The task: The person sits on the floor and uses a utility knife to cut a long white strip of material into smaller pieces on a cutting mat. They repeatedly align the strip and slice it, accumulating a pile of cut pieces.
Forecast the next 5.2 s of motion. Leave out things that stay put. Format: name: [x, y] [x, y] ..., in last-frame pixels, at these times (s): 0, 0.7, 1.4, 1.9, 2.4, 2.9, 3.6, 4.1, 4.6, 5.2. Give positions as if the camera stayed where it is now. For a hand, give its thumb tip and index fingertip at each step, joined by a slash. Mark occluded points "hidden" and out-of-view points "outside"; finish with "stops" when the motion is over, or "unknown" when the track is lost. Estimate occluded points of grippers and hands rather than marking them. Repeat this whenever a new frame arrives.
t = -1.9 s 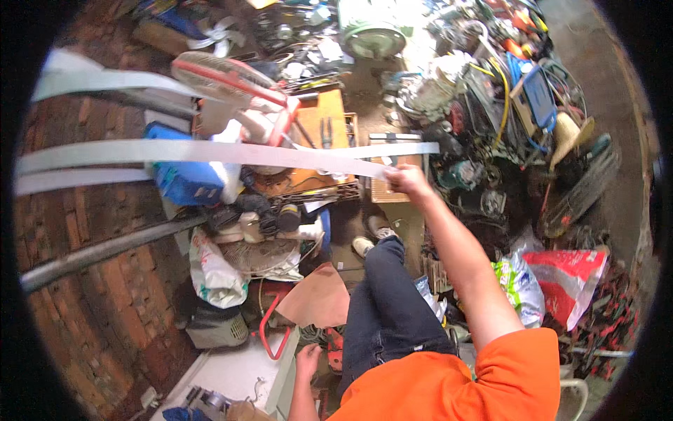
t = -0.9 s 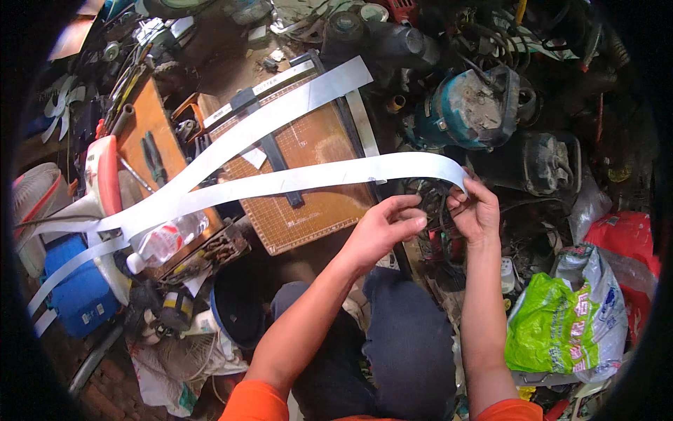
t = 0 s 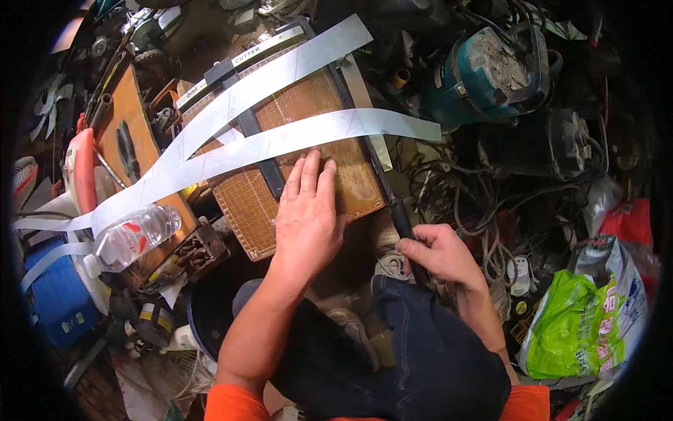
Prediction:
long white strip: [252, 149] [257, 137] [275, 154] [273, 159] [278, 157] [279, 158] [275, 159] [281, 163] [280, 160] [277, 156]
paper cutter blade arm with black handle: [394, 202] [401, 198] [399, 195] [398, 185] [398, 185] [398, 185] [400, 209] [393, 202] [396, 208] [398, 196]
small white rectangular piece: hidden hidden hidden hidden hidden hidden hidden hidden [350, 190] [307, 169]
left hand: [341, 215]/[330, 163] [329, 204]/[324, 163] [318, 232]/[340, 196] [310, 235]/[327, 201] [312, 233]/[327, 204] [338, 223]/[359, 193] [347, 217]/[366, 186] [344, 216]/[370, 185] [338, 218]/[364, 188] [347, 223]/[367, 190]
right hand: [399, 246]/[403, 257] [417, 126]/[418, 139] [389, 173]/[386, 181] [381, 175]/[383, 179] [379, 177]/[382, 182] [384, 179]/[382, 177] [422, 243]/[432, 207] [392, 227]/[398, 172] [400, 235]/[403, 171] [389, 186]/[398, 150]

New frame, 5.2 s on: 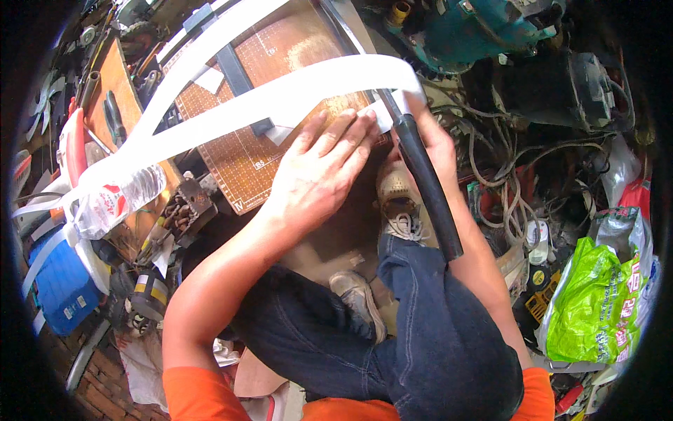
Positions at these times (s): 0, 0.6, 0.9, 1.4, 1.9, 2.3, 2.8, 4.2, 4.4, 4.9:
long white strip: [268, 99] [279, 53] [280, 56] [280, 54] [275, 57] [280, 54] [281, 51] [286, 61] [281, 65] [263, 68]
left hand: [348, 168]/[370, 129] [307, 182]/[323, 144] [308, 183]/[325, 145] [315, 177]/[330, 145] [319, 161]/[344, 136] [329, 158]/[364, 126] [320, 168]/[354, 122] [337, 158]/[368, 125] stops
right hand: [396, 125]/[404, 87] [394, 111]/[391, 96] [394, 106]/[390, 93] [396, 106]/[391, 93] [394, 106]/[389, 93] [396, 108]/[392, 95] [391, 106]/[387, 92] [408, 145]/[404, 95] [398, 146]/[403, 99] [397, 145]/[402, 93]

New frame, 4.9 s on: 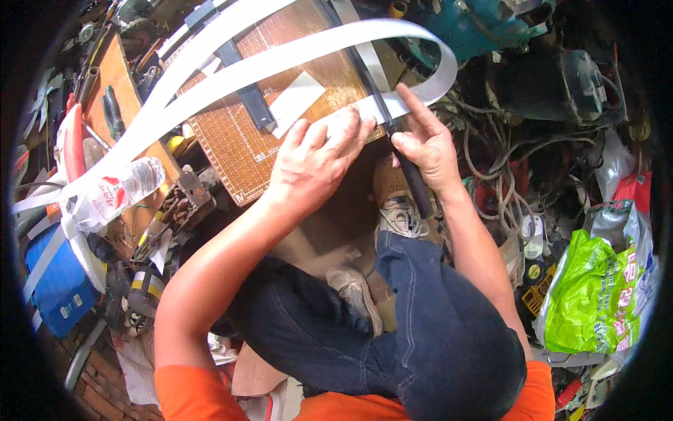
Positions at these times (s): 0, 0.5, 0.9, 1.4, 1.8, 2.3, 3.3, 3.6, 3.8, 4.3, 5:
long white strip: [263, 64] [264, 62] [266, 52] [275, 63] [280, 69] [275, 76] [277, 79] [276, 80] [272, 81] [259, 75] [246, 59]
small white rectangular piece: hidden [352, 118] [342, 101] [313, 98] stops
left hand: [337, 152]/[367, 122] [341, 153]/[371, 123] [338, 163]/[350, 111] [326, 164]/[351, 129] [312, 174]/[332, 137] [308, 174]/[326, 142] [331, 152]/[361, 119] [335, 150]/[366, 120] stops
right hand: [393, 139]/[398, 90] [384, 135]/[390, 93] [426, 113]/[399, 90] [395, 102]/[396, 80] [388, 112]/[384, 95] [384, 112]/[384, 98] [412, 123]/[408, 80] [389, 145]/[398, 98] [384, 144]/[395, 97] [391, 141]/[403, 90] [376, 128]/[382, 94]

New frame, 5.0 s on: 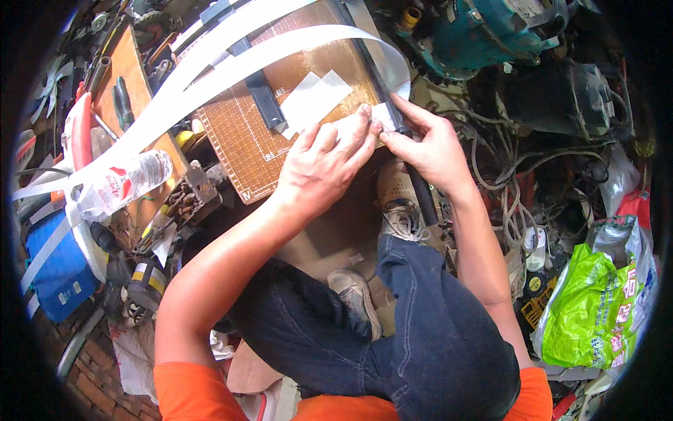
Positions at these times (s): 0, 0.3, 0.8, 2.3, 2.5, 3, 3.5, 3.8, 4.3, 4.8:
long white strip: [258, 58] [259, 45] [272, 73] [280, 88] [281, 87] [283, 85] [282, 84] [274, 90] [267, 97] [270, 96]
paper cutter blade arm with black handle: [402, 131] [415, 122] [413, 122] [410, 119] [410, 119] [410, 119] [410, 119] [410, 126] [404, 136] [402, 139]
small white rectangular piece: [363, 121] [358, 105] [308, 88] stops
left hand: [343, 157]/[371, 126] [356, 167]/[352, 110] [354, 176]/[377, 140] [318, 175]/[341, 135] [319, 174]/[340, 134] [323, 169]/[345, 132] [343, 156]/[370, 124] stops
right hand: [384, 133]/[391, 99] [426, 109]/[421, 89] [397, 119]/[405, 81] [397, 104]/[394, 106] [397, 106]/[395, 108] [395, 106]/[394, 109] [403, 110]/[404, 116] [422, 169]/[432, 117] [409, 168]/[413, 123] [397, 162]/[402, 109]

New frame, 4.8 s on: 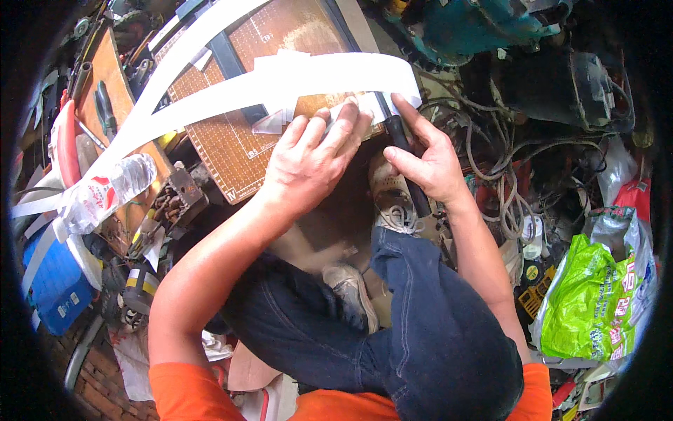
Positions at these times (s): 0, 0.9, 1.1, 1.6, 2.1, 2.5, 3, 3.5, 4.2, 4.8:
long white strip: [252, 88] [265, 43] [457, 84] [276, 58] [265, 75] [264, 78] [256, 79] [255, 83] [241, 81] [230, 81]
small white rectangular piece: [357, 109] [315, 95] [315, 95] [315, 95] [315, 95] [315, 95] hidden hidden hidden hidden
left hand: [334, 147]/[364, 112] [327, 158]/[356, 122] [310, 159]/[335, 128] [303, 166]/[323, 131] [299, 169]/[315, 134] [303, 165]/[321, 130] [327, 144]/[359, 110] [325, 147]/[359, 110] [329, 144]/[359, 111] [331, 144]/[358, 111]
right hand: [389, 153]/[394, 97] [432, 75]/[459, 44] [445, 79]/[450, 56] [383, 97]/[380, 77] [382, 101]/[377, 85] [380, 99]/[378, 85] [383, 100]/[378, 90] [391, 101]/[384, 89] [384, 137]/[397, 84] [383, 135]/[398, 80]

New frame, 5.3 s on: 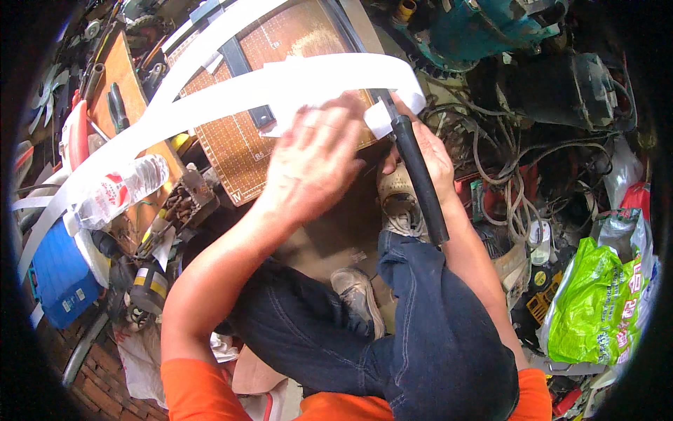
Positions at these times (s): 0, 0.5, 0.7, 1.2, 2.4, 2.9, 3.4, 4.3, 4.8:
long white strip: [252, 89] [251, 66] [261, 129] [255, 114] [251, 105] [262, 117] [255, 134] [166, 197] [74, 238]
paper cutter blade arm with black handle: [401, 127] [400, 127] [400, 127] [400, 127] [400, 127] [400, 127] [400, 137] [362, 87] [362, 87]
left hand: [352, 166]/[351, 110] [319, 166]/[341, 133] [307, 175]/[320, 137] [311, 172]/[327, 138] [332, 152]/[369, 122] [330, 154]/[365, 121] [337, 154]/[369, 121] [326, 217]/[272, 102] [74, 328]/[76, 311]
right hand: [418, 122]/[391, 103] [428, 85]/[448, 57] [406, 104]/[404, 99] [403, 100]/[401, 95] [405, 99]/[401, 93] [405, 101]/[401, 95] [392, 145]/[397, 102] [371, 159]/[338, 141] [286, 24]/outside

